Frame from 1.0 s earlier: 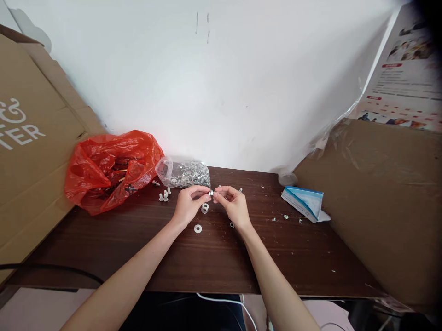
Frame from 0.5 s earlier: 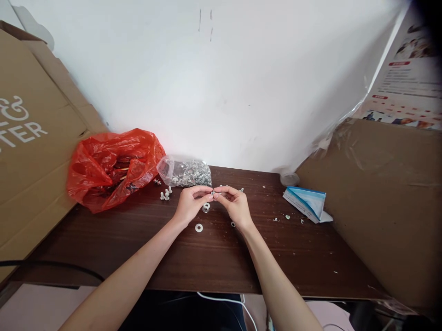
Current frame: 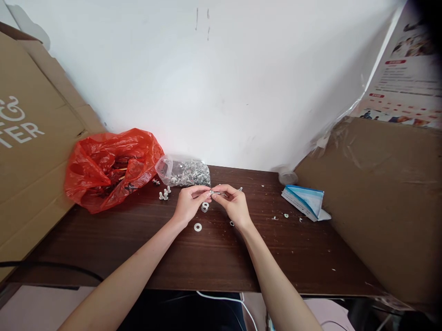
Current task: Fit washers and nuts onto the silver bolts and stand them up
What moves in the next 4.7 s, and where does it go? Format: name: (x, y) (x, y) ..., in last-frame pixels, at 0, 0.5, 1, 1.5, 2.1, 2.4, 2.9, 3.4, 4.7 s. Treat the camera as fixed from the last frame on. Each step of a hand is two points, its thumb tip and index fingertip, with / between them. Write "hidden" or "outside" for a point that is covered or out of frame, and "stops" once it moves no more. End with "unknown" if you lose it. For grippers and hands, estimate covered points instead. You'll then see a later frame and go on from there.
silver bolt with washer and nut: (211, 192) (213, 191) (213, 190) (234, 186) (226, 187) stops
left hand: (214, 192)/(212, 189) (216, 195)/(213, 190) (213, 193)/(211, 189) (205, 198)/(212, 196) (206, 199)/(211, 199) (206, 199)/(211, 200) (205, 201)/(210, 199) (205, 200)/(210, 196) (206, 207)/(213, 206)
right hand: (212, 195)/(213, 190) (214, 191)/(214, 190) (218, 189)/(218, 186) (235, 185)/(234, 183) (230, 187)/(226, 186) (230, 187)/(227, 186) (231, 187)/(228, 185) (230, 188)/(228, 184) (229, 217)/(229, 212)

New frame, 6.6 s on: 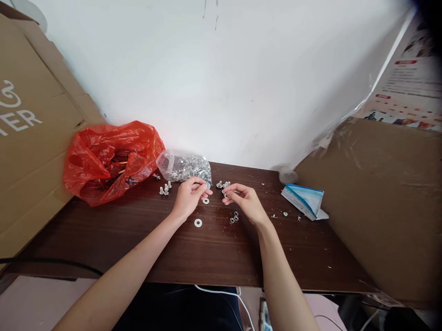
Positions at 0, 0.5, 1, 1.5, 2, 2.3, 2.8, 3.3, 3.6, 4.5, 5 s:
silver bolt: (169, 185) (169, 185) hidden hidden hidden (208, 192) stops
flat silver washer: (208, 186) (212, 191) (213, 193) (212, 193) (212, 193) (212, 193) (211, 194) (211, 193) stops
small silver nut: (225, 194) hidden hidden hidden hidden hidden (217, 202) (216, 202) (216, 202) hidden hidden
left hand: (209, 184)/(206, 185) (213, 190)/(215, 190) (188, 182)/(189, 183) (171, 187)/(180, 179) (184, 181)/(194, 173) (206, 189)/(209, 175) (209, 188)/(211, 177) (209, 190)/(215, 175) (211, 191)/(218, 179) (211, 192)/(213, 188) (211, 192)/(212, 187)
right hand: (226, 193)/(224, 192) (213, 194)/(212, 196) (212, 194)/(214, 196) (213, 194)/(214, 197) (212, 193)/(213, 197) (212, 193)/(213, 196) (212, 193)/(212, 197) (213, 191)/(211, 196) (212, 193)/(211, 197) (212, 194)/(209, 192) (212, 192)/(208, 191)

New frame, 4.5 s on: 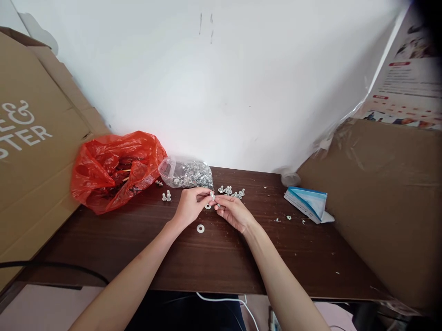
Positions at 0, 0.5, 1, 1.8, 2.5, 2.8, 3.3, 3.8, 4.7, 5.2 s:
silver bolt: (211, 196) (210, 196) (212, 192) (212, 192) (209, 196) (211, 197) (210, 197) (207, 193) (220, 207) (216, 200)
left hand: (213, 197)/(214, 194) (212, 198)/(214, 192) (213, 195)/(214, 196) (217, 197)/(218, 199) (213, 201)/(210, 184) (215, 204)/(216, 192) (215, 200)/(213, 196) (210, 196)/(209, 193) (221, 207)/(225, 206) (213, 197)/(218, 199)
right hand: (214, 199)/(211, 198) (213, 197)/(210, 196) (216, 189)/(216, 193) (216, 194)/(215, 194) (212, 196)/(212, 199) (212, 197)/(213, 198) (213, 196)/(212, 201) (221, 204)/(224, 196) (224, 187)/(219, 190) (216, 194)/(215, 189)

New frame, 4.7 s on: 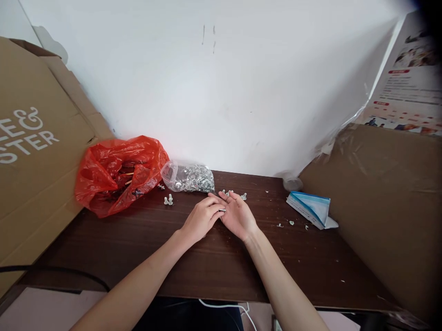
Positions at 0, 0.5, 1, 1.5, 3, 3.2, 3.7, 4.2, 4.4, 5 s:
silver bolt: (222, 211) (219, 204) (215, 197) (216, 195) (212, 201) (211, 203) (212, 200) (213, 199) stops
left hand: (223, 211)/(227, 210) (215, 201)/(220, 203) (213, 196)/(217, 196) (213, 197)/(218, 194) (212, 204)/(216, 202) (213, 205)/(215, 203) (211, 202)/(214, 200) (212, 201)/(213, 200) (212, 201)/(214, 200) (214, 199)/(216, 198)
right hand: (227, 191)/(221, 194) (218, 198)/(218, 192) (215, 198)/(215, 197) (217, 197)/(218, 198) (215, 201)/(214, 204) (216, 202)/(215, 204) (215, 202)/(213, 197) (219, 198)/(218, 191) (217, 201)/(215, 196) (219, 200)/(216, 197)

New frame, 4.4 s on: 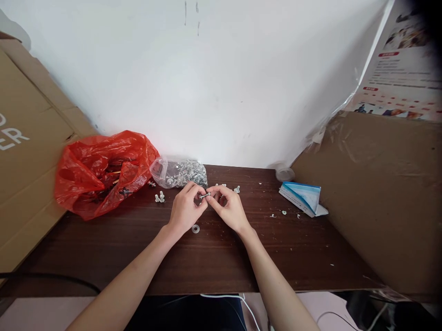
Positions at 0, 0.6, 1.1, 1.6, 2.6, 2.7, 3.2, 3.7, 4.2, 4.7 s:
right hand: (209, 197)/(206, 192) (211, 196)/(207, 193) (211, 194)/(209, 189) (211, 196)/(207, 191) (210, 197)/(207, 190) (210, 197)/(206, 191) (209, 198)/(206, 195) (207, 198)/(207, 196) (209, 194)/(212, 202) (213, 190)/(216, 209)

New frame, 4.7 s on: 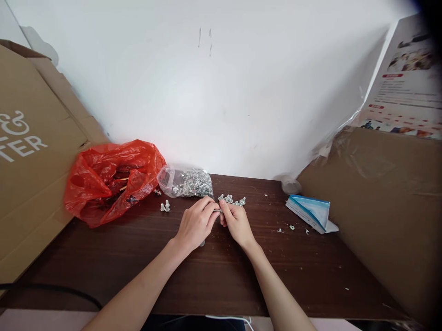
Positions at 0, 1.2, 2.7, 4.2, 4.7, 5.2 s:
silver bolt: (218, 211) (219, 209) (213, 203) (222, 208) (223, 208) (220, 209)
left hand: (217, 211)/(219, 211) (217, 210)/(221, 209) (212, 204)/(215, 203) (216, 200)/(216, 208) (221, 207)/(221, 206) (221, 213)/(225, 206)
right hand: (221, 201)/(223, 221) (220, 199)/(222, 214) (217, 204)/(218, 203) (229, 198)/(233, 217) (230, 197)/(234, 217) (225, 199)/(224, 217)

